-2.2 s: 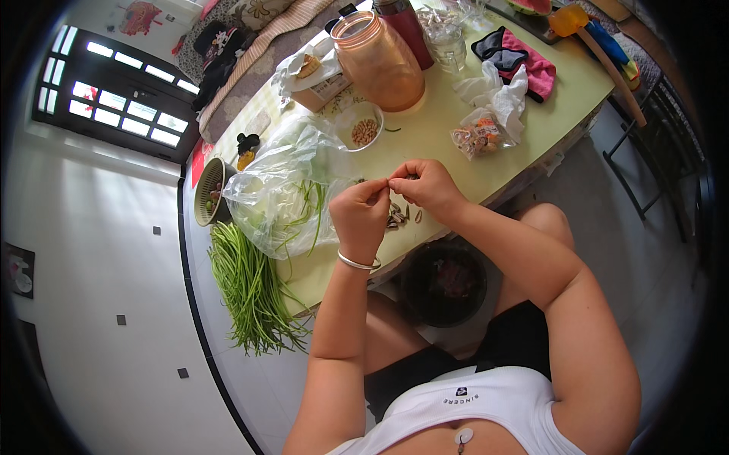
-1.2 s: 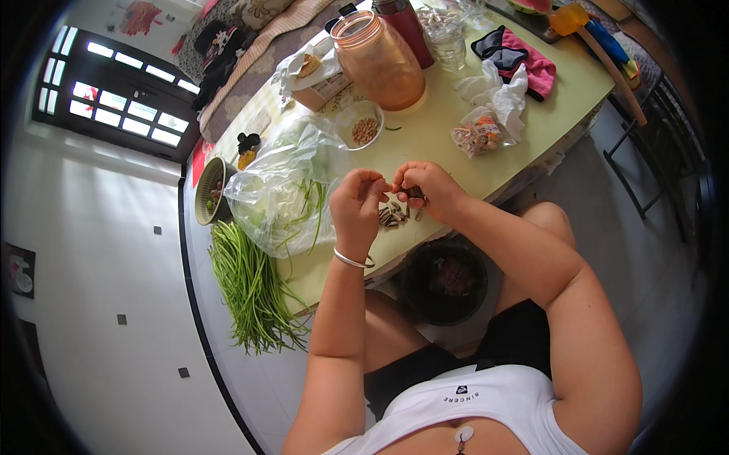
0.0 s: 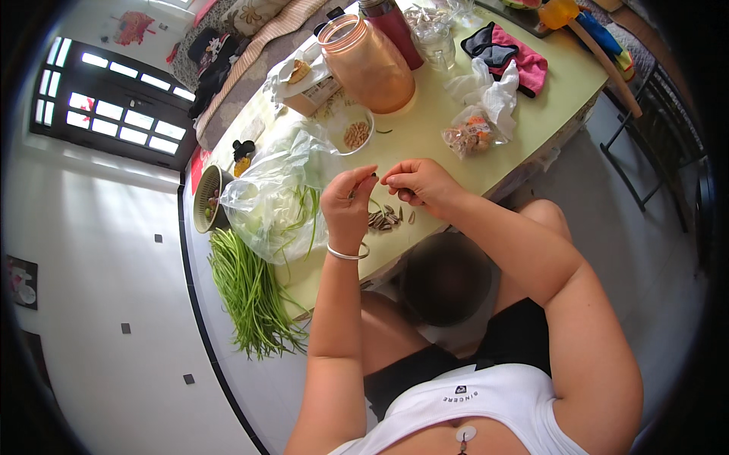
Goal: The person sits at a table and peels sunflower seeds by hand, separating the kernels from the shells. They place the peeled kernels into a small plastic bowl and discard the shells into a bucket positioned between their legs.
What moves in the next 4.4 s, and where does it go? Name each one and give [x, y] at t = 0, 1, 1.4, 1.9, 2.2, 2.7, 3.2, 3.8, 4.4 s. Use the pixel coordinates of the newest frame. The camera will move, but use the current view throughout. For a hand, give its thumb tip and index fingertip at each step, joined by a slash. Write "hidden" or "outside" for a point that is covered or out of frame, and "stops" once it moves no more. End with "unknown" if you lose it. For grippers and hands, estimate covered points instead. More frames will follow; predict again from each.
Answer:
clear plastic bag with green stalks: [278, 193] [278, 193] [278, 193] [278, 193] [278, 193] [278, 193] [278, 193] [278, 193] [260, 196]
left hand: [372, 180]/[372, 168] [384, 194]/[381, 185] [377, 195]/[375, 183] [376, 192]/[373, 178] [378, 193]/[377, 183] [376, 192]/[375, 188] [334, 160]/[332, 153] [366, 194]/[368, 194] [314, 216]/[308, 211]
right hand: [389, 179]/[385, 182] [385, 186]/[386, 188] [387, 187]/[387, 187] [389, 187]/[385, 187] [387, 188]/[387, 189] [388, 186]/[388, 188] [405, 210]/[397, 212] [441, 310]/[433, 306] [420, 327]/[417, 319]

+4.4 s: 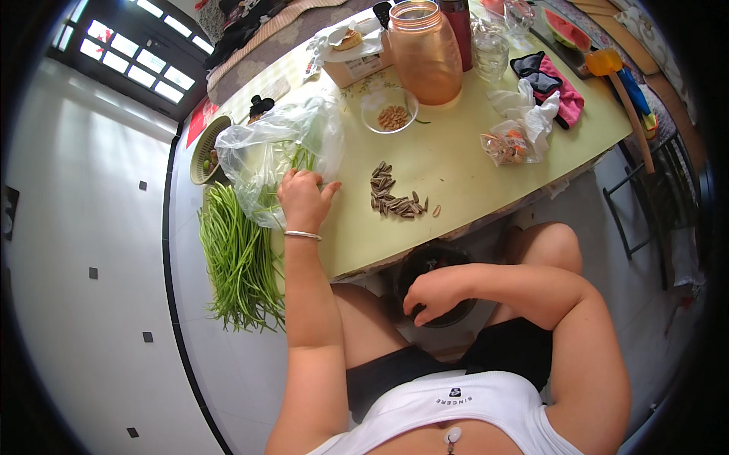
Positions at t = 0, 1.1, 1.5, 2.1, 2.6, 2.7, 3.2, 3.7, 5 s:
small clear plastic bowl: [390, 110] [390, 110] [390, 110] [390, 110] [390, 110] [390, 110] [390, 110] [397, 120] [404, 140]
handful of sunflower seed shells: hidden hidden hidden hidden hidden [427, 188] [444, 173] [453, 169] [450, 183]
left hand: [327, 188]/[321, 182] [417, 175]/[417, 166] [419, 182]/[419, 173] [411, 182]/[407, 177] [414, 176]/[414, 169] [414, 177]/[413, 170] [377, 127]/[373, 113] [391, 153]/[397, 147] [417, 211]/[420, 204]
right hand: [418, 322]/[414, 314] [423, 174]/[422, 178] [419, 179]/[421, 181] [416, 179]/[418, 179] [425, 168]/[413, 171] [427, 165]/[413, 171] [437, 154]/[426, 162] [445, 149]/[435, 157] [438, 166]/[432, 174]

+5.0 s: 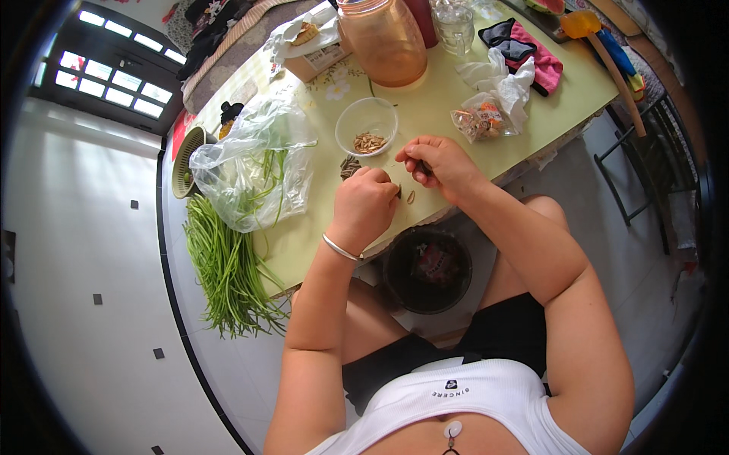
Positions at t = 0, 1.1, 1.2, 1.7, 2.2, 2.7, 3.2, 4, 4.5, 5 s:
left hand: [392, 200]/[394, 192] [387, 177]/[387, 168] [388, 178]/[387, 168] [387, 184]/[386, 170] [386, 180]/[382, 167] [391, 183]/[387, 172] [386, 177]/[383, 171] [383, 172]/[384, 169] [366, 174]/[366, 172] [392, 210]/[397, 204]
right hand: [408, 151]/[402, 160] [388, 174]/[390, 176] [389, 174]/[390, 177] [392, 176]/[392, 176] [391, 173]/[392, 175] [393, 174]/[393, 176] [392, 172]/[390, 174] [392, 170]/[390, 174] [390, 135]/[387, 137] [387, 146]/[383, 159]

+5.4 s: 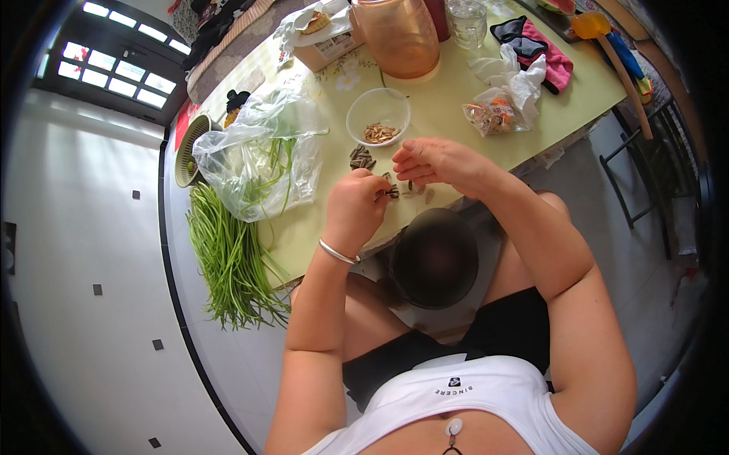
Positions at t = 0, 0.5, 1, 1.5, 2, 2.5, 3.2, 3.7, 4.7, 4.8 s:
sunflower seed: hidden hidden [371, 177] [388, 184] [392, 170] [394, 170] [393, 171] [390, 173] [389, 169] [390, 167]
left hand: [385, 197]/[388, 188] [385, 193]/[386, 187] [370, 188]/[371, 179] [382, 186]/[379, 175] [391, 179]/[390, 168] [396, 179]/[392, 168] [395, 178]/[392, 168] [386, 176]/[385, 170] [387, 172]/[385, 169] [384, 168]/[382, 166]
right hand: [405, 144]/[397, 161] [423, 187]/[401, 184] [436, 233]/[400, 211] [400, 192]/[397, 192] [393, 170]/[393, 174] [400, 170]/[401, 173] [397, 172]/[398, 174] stops

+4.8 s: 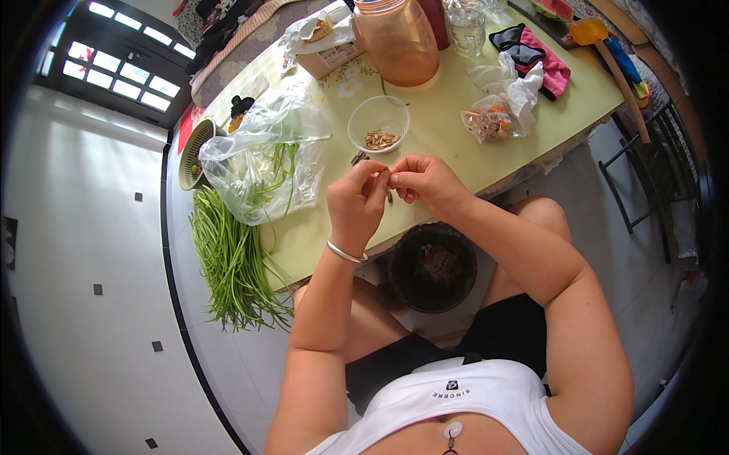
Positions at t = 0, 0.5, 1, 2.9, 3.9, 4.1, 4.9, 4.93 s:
left hand: [384, 174]/[382, 171] [371, 153]/[370, 149] [382, 181]/[380, 181] [391, 174]/[390, 166] [378, 151]/[382, 141] [388, 169]/[395, 162] [381, 175]/[382, 171] [382, 175]/[382, 173]
right hand: [394, 179]/[393, 179] [412, 152]/[412, 159] [410, 170]/[403, 167] [406, 168]/[405, 169] [405, 156]/[397, 169] [411, 143]/[400, 164] [407, 154]/[402, 163] [407, 156]/[402, 163]

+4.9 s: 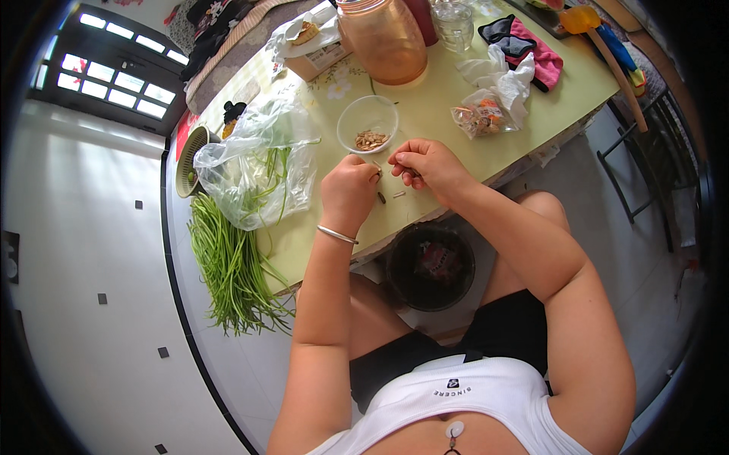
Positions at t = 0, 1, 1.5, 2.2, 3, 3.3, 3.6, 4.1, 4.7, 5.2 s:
left hand: [374, 175]/[374, 172] [389, 169]/[392, 165] [391, 174]/[391, 161] [384, 168]/[382, 157] [379, 164]/[379, 155] [379, 201]/[382, 194] [378, 176]/[381, 172] [387, 171]/[387, 163] [381, 179]/[385, 168] [385, 178]/[381, 168]
right hand: [398, 155]/[393, 162] [393, 162]/[396, 168] [397, 168]/[398, 171] [399, 163]/[396, 164] [401, 146]/[389, 159] [401, 148]/[393, 160] [393, 164]/[390, 168] [390, 167]/[393, 172] [384, 175]/[389, 176] [389, 170]/[390, 172]

